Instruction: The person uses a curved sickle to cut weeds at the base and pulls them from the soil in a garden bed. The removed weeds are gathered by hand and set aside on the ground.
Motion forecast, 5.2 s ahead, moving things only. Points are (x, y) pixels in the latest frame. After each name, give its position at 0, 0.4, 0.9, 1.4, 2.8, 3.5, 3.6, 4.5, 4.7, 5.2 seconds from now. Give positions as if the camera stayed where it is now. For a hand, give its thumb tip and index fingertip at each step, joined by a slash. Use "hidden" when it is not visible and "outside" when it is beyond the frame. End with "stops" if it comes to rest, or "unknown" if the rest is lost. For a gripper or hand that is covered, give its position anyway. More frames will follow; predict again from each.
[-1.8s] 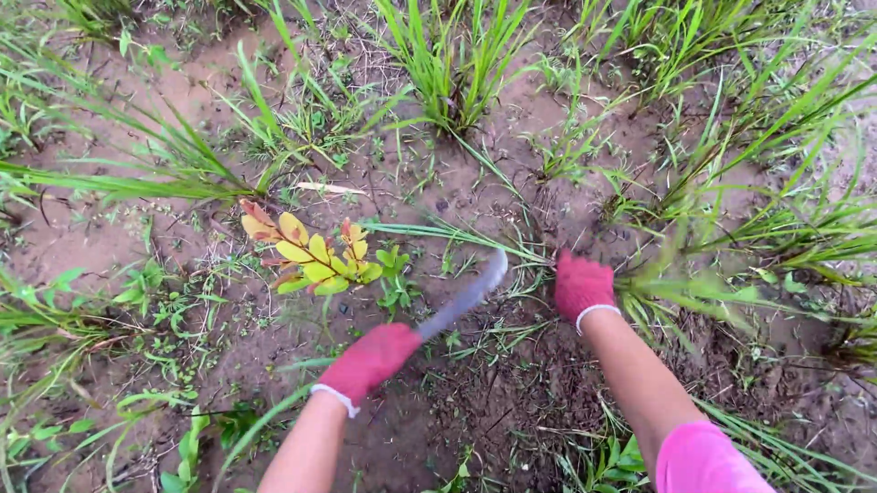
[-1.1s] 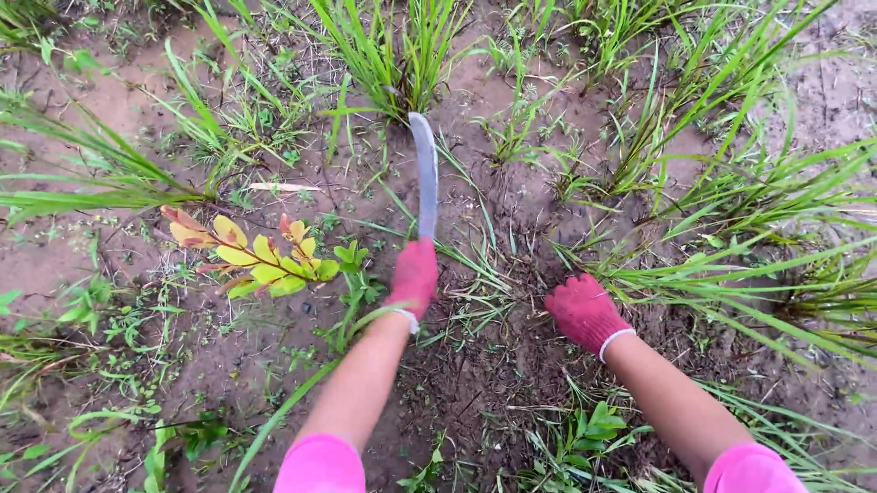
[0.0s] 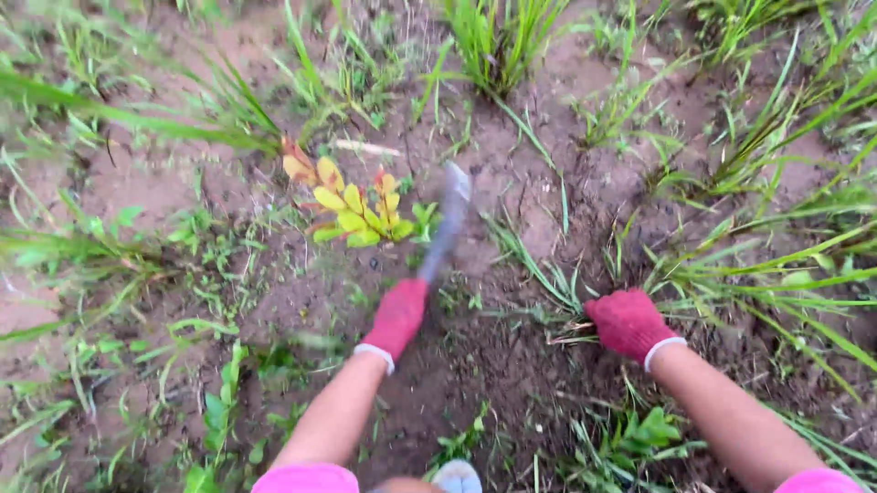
curved sickle: (445, 230) (407, 242) (448, 331) (426, 278) (429, 312) (447, 266) (366, 272) (396, 255) (415, 294) (417, 273)
yellow-leaved sapling: (352, 205) (352, 205) (352, 205) (352, 205) (352, 205) (303, 192) (313, 195) stops
bunch of long grass blades: (671, 294) (684, 326) (682, 329) (667, 326) (555, 331) (612, 349) (621, 362) (635, 348) (633, 353) (623, 297)
left hand: (422, 292)/(418, 299) (406, 318)/(400, 333) (413, 368)/(408, 376) (409, 356)/(402, 362) (399, 370)/(384, 383) (380, 327)/(372, 332) (333, 335)/(336, 339) (366, 326)/(370, 332) (388, 341)/(383, 351) (384, 341)/(384, 333)
right hand: (605, 318)/(603, 321) (628, 351)/(622, 354) (623, 356)/(616, 351) (614, 356)/(602, 349) (491, 362)/(495, 375) (546, 367)/(549, 373) (547, 366)/(554, 375) (560, 365)/(562, 368) (565, 368)/(562, 367) (553, 324)/(552, 327)

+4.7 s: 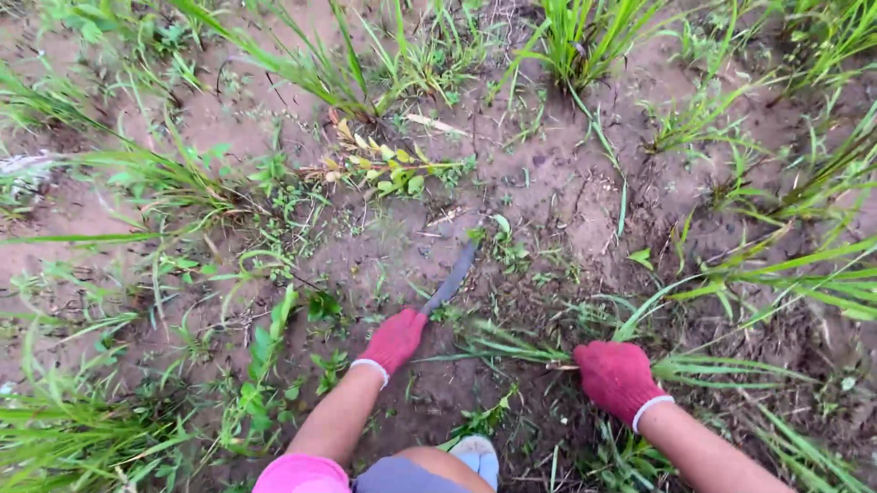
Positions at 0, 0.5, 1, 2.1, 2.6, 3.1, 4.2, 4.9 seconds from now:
curved sickle: (455, 274) (459, 256) (564, 152) (668, 264) (664, 304) (700, 347) (712, 284) (660, 198)
bunch of long grass blades: (665, 366) (657, 310) (743, 313) (796, 468) (794, 486) outside outside outside
left hand: (422, 314)/(415, 324) (418, 314)/(418, 308) (550, 222)/(542, 243) (613, 286)/(590, 296) (608, 337)/(578, 335) (654, 354)/(642, 352) (673, 388)/(668, 354) (606, 217)/(573, 223)
right hand: (593, 368)/(590, 368) (588, 323)/(586, 326) (687, 295)/(681, 298) (745, 412)/(739, 412) (738, 454)/(733, 438) outside outside (724, 440)/(706, 374)

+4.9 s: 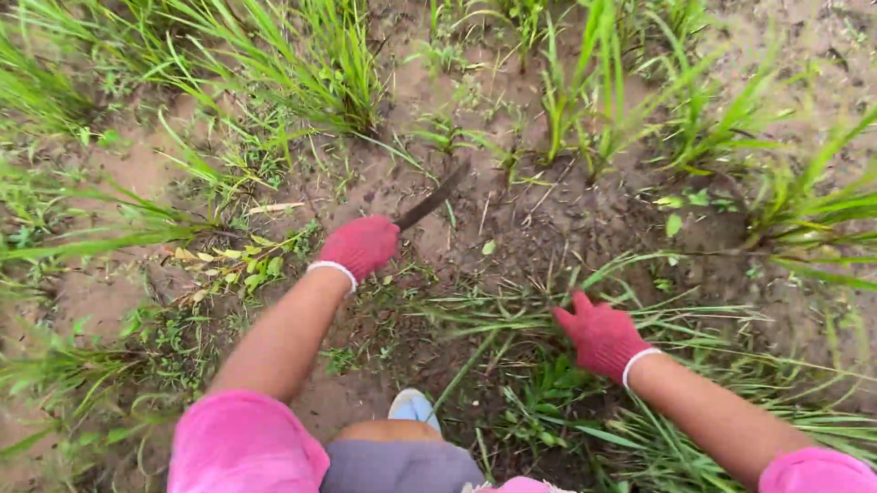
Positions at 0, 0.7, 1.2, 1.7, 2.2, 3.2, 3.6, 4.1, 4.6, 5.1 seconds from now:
curved sickle: (434, 199) (433, 204) (418, 164) (416, 160) (427, 170) (484, 211) (479, 217) (484, 246) (424, 177) (529, 195)
small grass tuft: (445, 137) (445, 137) (445, 137) (513, 147) (524, 165) (588, 272) (582, 251) (561, 191) (622, 267) (632, 293)
left hand: (399, 234)/(383, 248) (391, 226)/(381, 243) (396, 200)/(404, 218) (400, 202)/(401, 215) (402, 201)/(402, 224) (464, 239)/(461, 250) (463, 241)/(460, 254) (467, 279)/(467, 297) (464, 229)/(460, 243) (505, 214)/(512, 242)
right hand: (584, 358)/(555, 310) (573, 341)/(554, 315) (458, 230)/(462, 230) (478, 151)/(484, 152) (483, 171)/(490, 180) (544, 263)/(546, 264) (527, 254)/(526, 250) (522, 180)/(503, 168) (570, 272)/(574, 278) (592, 301)/(582, 292)

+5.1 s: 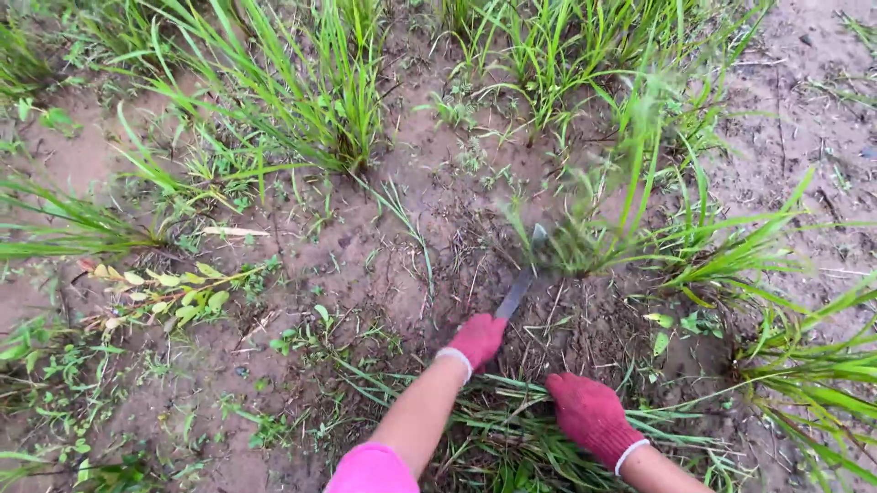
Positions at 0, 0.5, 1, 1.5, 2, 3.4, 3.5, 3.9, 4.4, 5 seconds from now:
curved sickle: (521, 283) (468, 235) (417, 188) (523, 294) (553, 297) (517, 215) (589, 298) (597, 332) (592, 257) (561, 296)
tall grass clump: (596, 226) (596, 226) (633, 313) (615, 308) (684, 347) (745, 405) (740, 401) (716, 418) (718, 429) (683, 477)
left hand: (491, 299)/(493, 329) (492, 334)/(493, 342) (458, 265)/(461, 282) (491, 316)/(483, 319) (519, 349)/(503, 357) (526, 294)/(533, 307) (554, 336)/(548, 348) (565, 354)/(555, 370) (577, 371)/(560, 382) (532, 349)/(517, 369)
right hand: (565, 404)/(555, 390) (521, 319)/(520, 309) (564, 277)/(568, 284) (589, 304)/(596, 305) (655, 349)/(656, 346) (694, 405)/(686, 393) (696, 405)/(685, 397) (675, 421)/(673, 396) (674, 441)/(666, 411) (620, 358)/(615, 347)

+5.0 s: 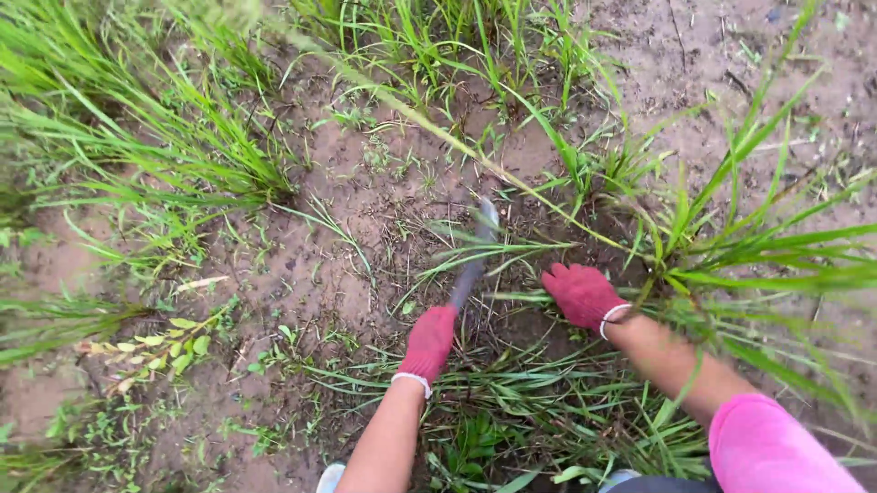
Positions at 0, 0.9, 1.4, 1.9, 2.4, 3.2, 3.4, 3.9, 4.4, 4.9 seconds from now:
curved sickle: (476, 257) (475, 322) (460, 251) (612, 250) (649, 216) (637, 206) (629, 309) (631, 297) (492, 227) (559, 240)
large grass clump with seed stalk: (706, 253) (706, 253) (706, 253) (785, 367) (801, 397) (732, 410) (752, 424) (816, 431) (601, 383) (601, 383)
short leafy grass clump: (599, 175) (599, 175) (599, 175) (599, 175) (599, 175) (599, 175) (599, 175) (599, 175) (599, 175) (673, 208)
left hand: (456, 313)/(455, 333) (450, 361)/(447, 381) (447, 334)/(451, 338) (564, 293)/(551, 300) (590, 289)/(577, 292) (585, 288)/(573, 303) (580, 344)/(560, 348) (579, 320)/(559, 328) (469, 282)/(467, 299) (541, 283)/(530, 299)
right hand: (558, 297)/(551, 288) (559, 314)/(550, 294) (549, 308)/(544, 292) (670, 296)/(667, 310) (678, 314)/(676, 325) (674, 328)/(676, 330) (677, 346)/(683, 351) (669, 372)/(668, 356) (537, 226)/(529, 209) (595, 213)/(596, 210)

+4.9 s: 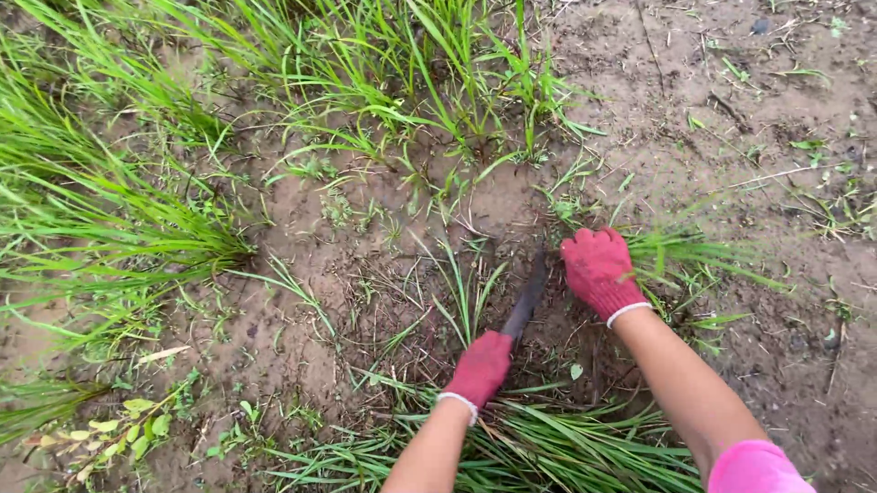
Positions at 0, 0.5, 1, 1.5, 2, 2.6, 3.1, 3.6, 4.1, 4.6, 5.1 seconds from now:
curved sickle: (529, 292) (515, 247) (449, 222) (558, 264) (499, 199) (572, 281) (528, 330) (528, 306) (440, 356) (273, 251) (346, 263)
short leafy grass clump: (651, 253) (700, 279) (720, 302) (725, 313) (723, 303) (714, 321) (704, 382) (661, 390) (610, 424) (573, 404) (573, 404)
left hand: (511, 343)/(503, 358) (495, 327)/(495, 342) (487, 288)/(492, 300) (554, 322)/(541, 342) (533, 324)/(526, 332) (531, 341)/(519, 355) (500, 372)/(486, 382) (486, 374)/(474, 384) (397, 391)/(394, 407) (303, 294)/(322, 289) (336, 292)/(348, 311)
right hand: (569, 256)/(570, 251) (619, 271)/(617, 263) (635, 283)/(633, 277) (626, 287)/(645, 268) (634, 299)/(636, 298) (617, 352)/(637, 311) (634, 396)/(626, 400) (603, 430)/(594, 408) (521, 457)/(523, 399) (395, 394)/(388, 351) (415, 395)/(417, 352)

